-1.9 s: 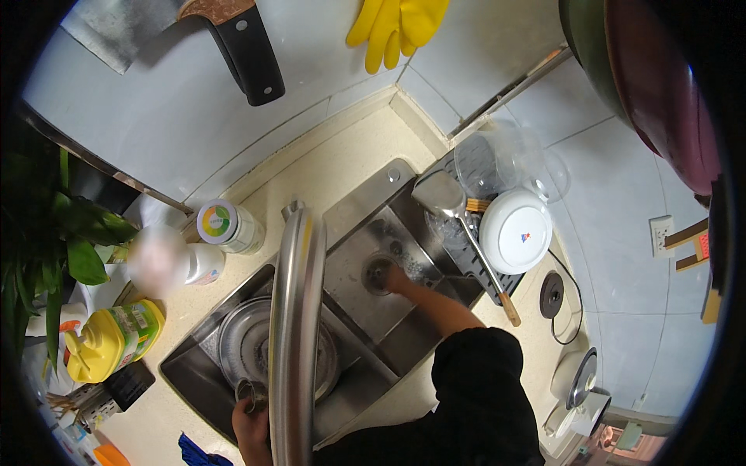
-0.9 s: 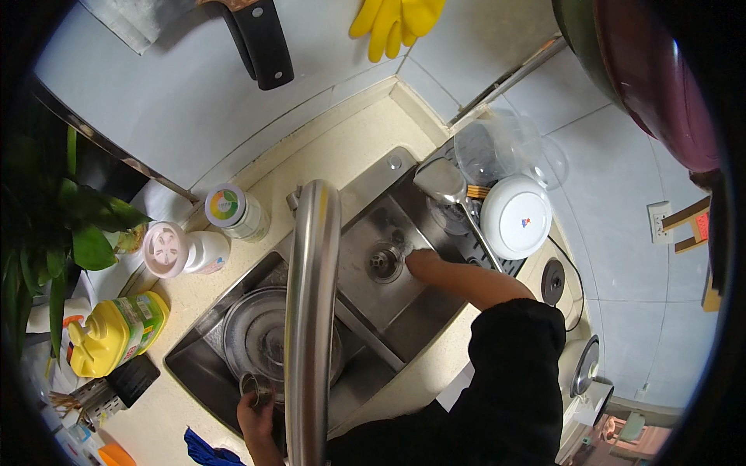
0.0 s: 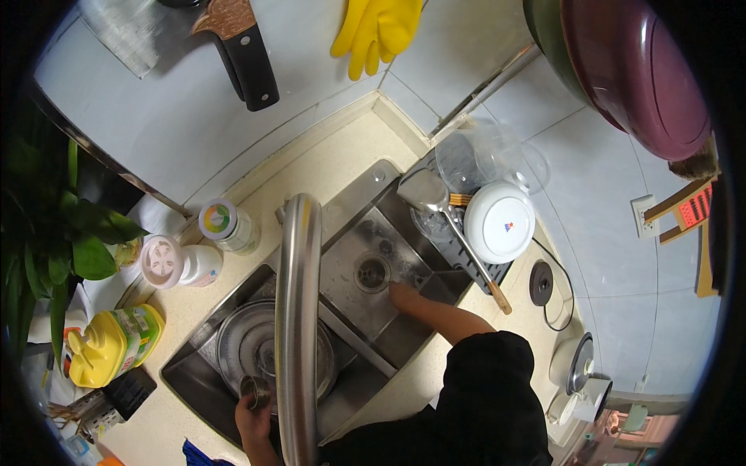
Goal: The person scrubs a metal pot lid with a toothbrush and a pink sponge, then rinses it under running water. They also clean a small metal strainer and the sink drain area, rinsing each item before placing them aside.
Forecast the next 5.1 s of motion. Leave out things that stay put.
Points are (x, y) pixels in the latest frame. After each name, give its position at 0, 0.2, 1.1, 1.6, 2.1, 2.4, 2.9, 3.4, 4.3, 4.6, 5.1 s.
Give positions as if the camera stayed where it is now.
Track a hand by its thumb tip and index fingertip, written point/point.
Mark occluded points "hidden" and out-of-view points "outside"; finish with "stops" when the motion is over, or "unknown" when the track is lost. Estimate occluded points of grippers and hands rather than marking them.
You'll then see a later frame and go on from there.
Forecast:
small metal sink strainer: (255, 391) (253, 393) hidden hidden (256, 393) (257, 393) (251, 400) (247, 401) (252, 401) (252, 415) (285, 442)
pale toothbrush: hidden hidden hidden hidden hidden hidden hidden hidden hidden (377, 313) (357, 389)
left hand: (247, 397)/(253, 388) (247, 396)/(252, 387) (247, 399)/(251, 395) (249, 395)/(253, 386) (249, 396)/(250, 384) (249, 395)/(254, 386) (244, 402)/(249, 393) (239, 403)/(239, 391) (238, 405)/(239, 394) (254, 411)/(249, 401) (292, 450)/(276, 433)
right hand: (388, 300)/(391, 296) (368, 300)/(368, 296) (354, 271)/(354, 249) (327, 299)/(315, 284) (351, 315)/(345, 310) (392, 324)/(390, 322) (407, 306)/(405, 303) (388, 278)/(393, 274) (351, 262)/(348, 265) (375, 302)/(365, 306) (357, 390)/(347, 391)

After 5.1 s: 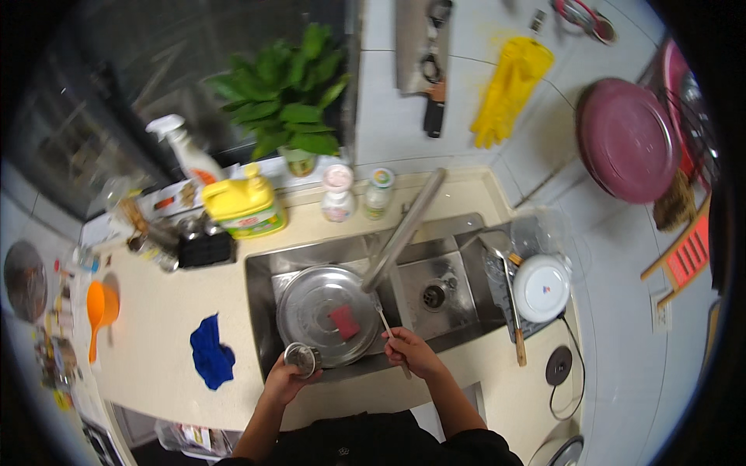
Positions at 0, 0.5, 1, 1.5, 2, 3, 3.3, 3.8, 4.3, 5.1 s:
small metal sink strainer: (301, 359) (306, 359) (353, 300) (361, 294) (349, 309) (359, 285) (355, 287) (363, 310) (363, 305) (362, 294)
pale toothbrush: (392, 338) (444, 280) (429, 184) (397, 243) (357, 312) (375, 316) (370, 322) (343, 333) (206, 244) (216, 243)
left hand: (301, 368)/(300, 348) (304, 364)/(307, 347) (340, 291)/(356, 293) (352, 283)/(358, 285) (350, 306)/(355, 304) (361, 293)/(368, 289) (357, 294)/(363, 289) (359, 313)/(367, 309) (368, 307)/(376, 305) (364, 296)/(366, 293)
right hand: (391, 337)/(383, 336) (427, 282)/(421, 286) (418, 197)/(412, 194) (444, 208)/(436, 207) (366, 321)/(361, 323) (383, 328)/(381, 326) (387, 339)/(384, 336) (363, 344)/(355, 334) (223, 251)/(220, 247) (369, 291)/(371, 285)

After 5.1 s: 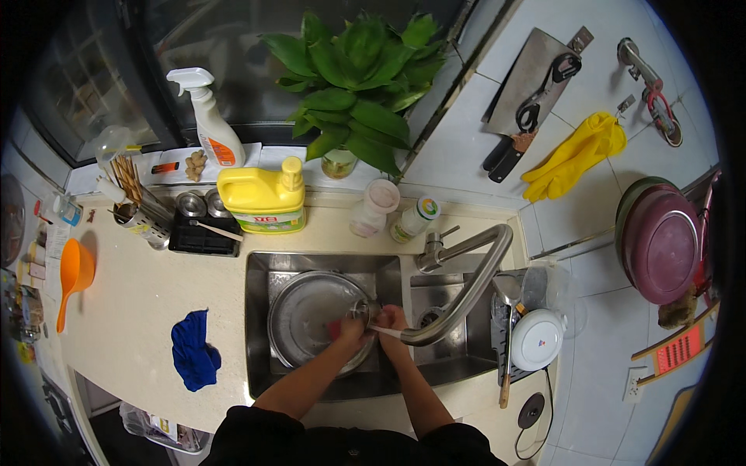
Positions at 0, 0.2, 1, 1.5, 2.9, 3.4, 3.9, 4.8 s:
small metal sink strainer: (365, 312) (372, 315) (311, 327) (359, 319) hidden (334, 332) stops
pink sponge: (336, 330) (336, 330) (353, 321) (443, 328) (404, 320) (427, 296) (448, 353) (415, 342)
curved steel faucet spout: (478, 283) (478, 283) (478, 283) (478, 283) (486, 287) (463, 282) (418, 281) (470, 285)
left hand: (366, 313)/(368, 310) (367, 313)/(369, 309) (308, 334)/(303, 324) (339, 316)/(341, 307) (470, 374)/(482, 357) (462, 378)/(474, 370) (423, 361)/(422, 349) (462, 378)/(469, 360)
right hand: (378, 315)/(381, 308) (365, 316)/(373, 303) (353, 323)/(349, 311) (435, 327)/(434, 324) (395, 327)/(397, 319) (416, 306)/(419, 297) (424, 351)/(428, 351) (411, 329)/(405, 329)

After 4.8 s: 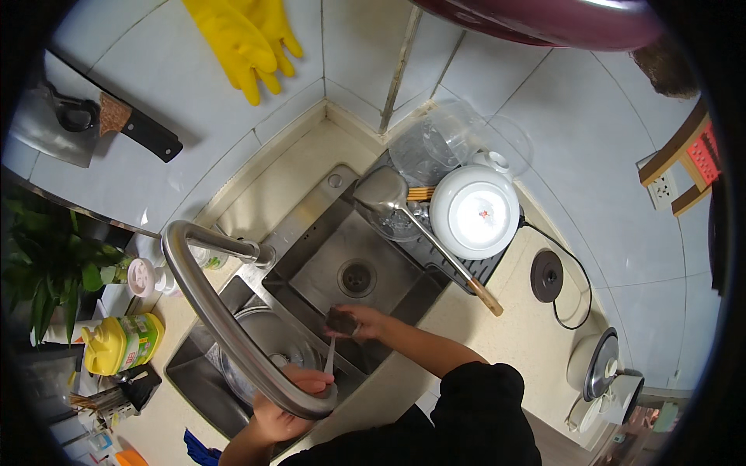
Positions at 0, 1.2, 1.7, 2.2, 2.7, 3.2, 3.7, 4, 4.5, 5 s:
pink sponge: (342, 322) hidden (334, 319) (350, 330) (350, 317) (363, 314) (322, 301) hidden hidden hidden
curved steel faucet spout: (219, 320) (266, 277) stops
left hand: (333, 403)/(320, 381) (257, 376)/(266, 372) (257, 377)/(266, 374) (259, 378)/(271, 375) (261, 378)/(272, 377) (262, 377)/(272, 375) (275, 372)/(281, 370) (280, 374)/(285, 371) stops
right hand: (334, 307)/(330, 311) (338, 293)/(337, 304) (344, 298)/(336, 304) (346, 294)/(342, 309) (353, 293)/(339, 302) (354, 296)/(351, 308) (322, 302)/(320, 297) (339, 264)/(347, 264) (358, 242)/(360, 239) (372, 276)/(375, 267)

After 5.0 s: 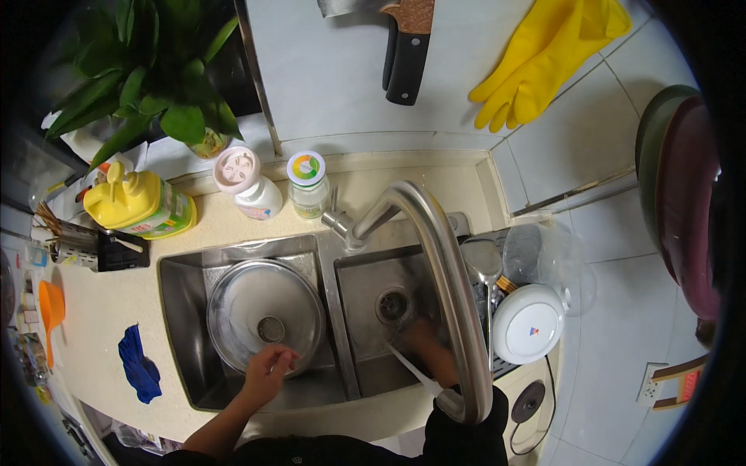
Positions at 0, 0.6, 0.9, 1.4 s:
pink sponge: hidden (356, 274) (346, 288) (364, 277)
left hand: (288, 355)/(294, 357) (298, 360)/(304, 360) (303, 361)/(308, 361) (289, 363)/(295, 364)
right hand: (401, 311)/(406, 305) (350, 281)/(349, 269) (340, 284)/(342, 278) (364, 276)/(366, 272)

